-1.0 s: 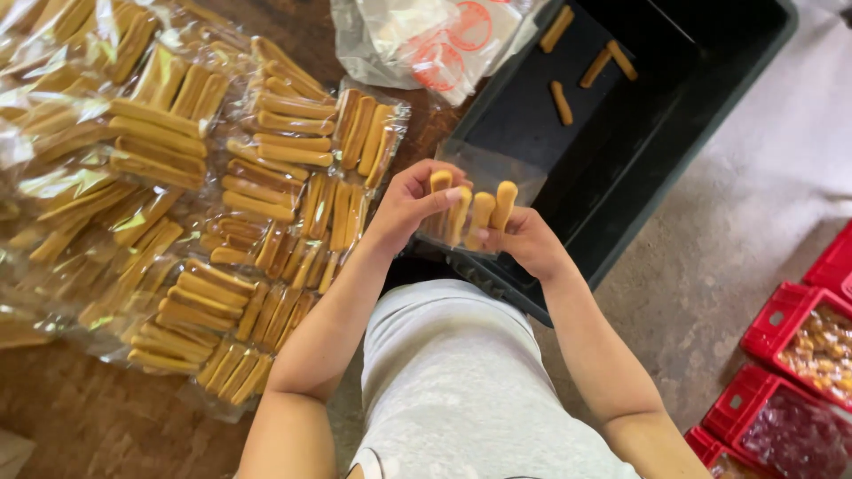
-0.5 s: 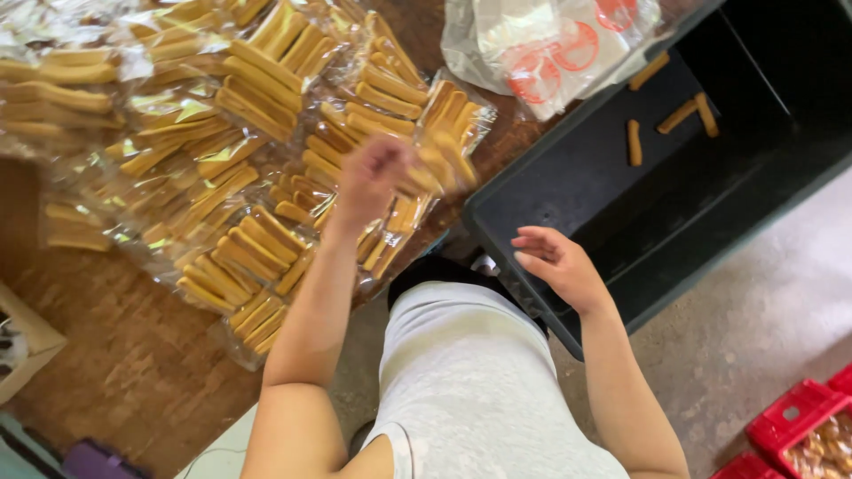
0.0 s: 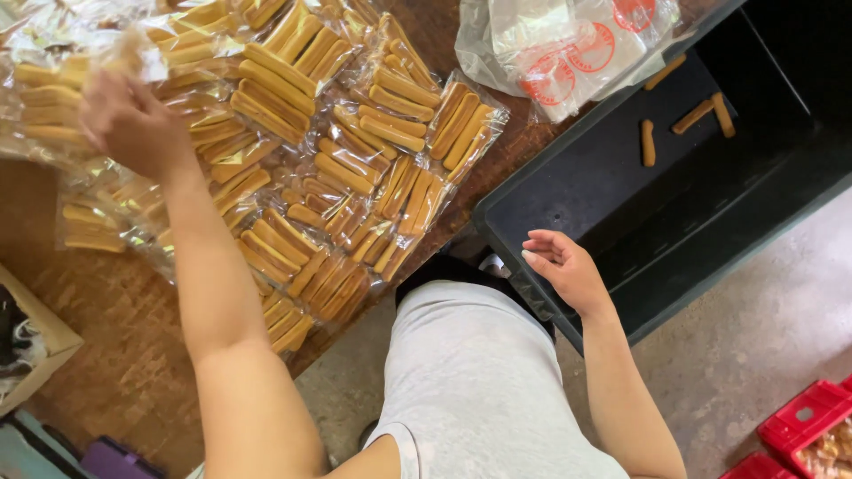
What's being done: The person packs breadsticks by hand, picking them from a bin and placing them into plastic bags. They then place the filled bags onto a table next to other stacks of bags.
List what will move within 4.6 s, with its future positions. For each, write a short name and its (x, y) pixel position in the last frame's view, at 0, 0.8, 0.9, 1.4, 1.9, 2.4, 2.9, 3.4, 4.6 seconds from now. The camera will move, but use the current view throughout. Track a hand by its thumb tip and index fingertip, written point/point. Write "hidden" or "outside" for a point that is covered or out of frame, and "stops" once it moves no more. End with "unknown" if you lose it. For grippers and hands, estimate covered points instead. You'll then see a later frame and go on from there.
clear plastic bag: hidden hidden hidden (553, 11) (544, 31) (558, 163) (594, 228) (580, 270) (547, 176)
bunch of breadsticks: (694, 106) (694, 106) (694, 106) (694, 106) (694, 106) (694, 106) (694, 106) (694, 106) (649, 143)
left hand: (129, 74)/(130, 82) (520, 77)/(534, 70) (534, 61)/(537, 53) (543, 62)/(546, 58) (526, 63)/(521, 62) (529, 197)/(530, 192) (530, 228)/(547, 226) (574, 279)/(561, 269) (526, 168)/(540, 161)
right hand: (528, 258)/(528, 236) (559, 271)/(561, 255) (565, 278)/(567, 263) (596, 319)/(598, 309) (580, 310)/(584, 294) (544, 257)/(589, 214) (636, 241)/(628, 241) (579, 280)/(584, 281) (648, 139)/(647, 144)

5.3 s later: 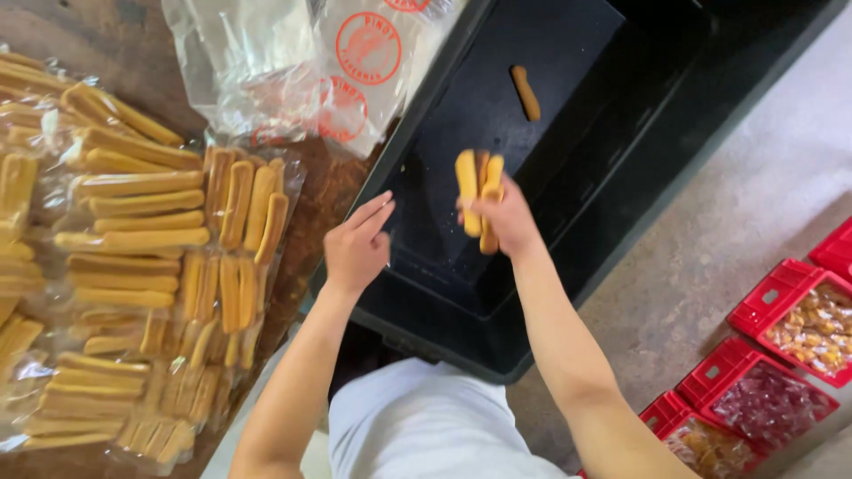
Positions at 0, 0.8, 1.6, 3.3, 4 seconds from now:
clear plastic bag: (389, 247) (448, 288) (417, 348) hidden hidden
bunch of breadsticks: (479, 197) (440, 373) outside hidden hidden
left hand: (377, 229)/(391, 204) (435, 306)/(450, 258) (414, 354)/(405, 329) outside (206, 279)/(177, 268)
right hand: (469, 202)/(471, 174) (467, 335)/(480, 288) (427, 375)/(427, 322) (421, 295)/(424, 292) (451, 289)/(455, 264)

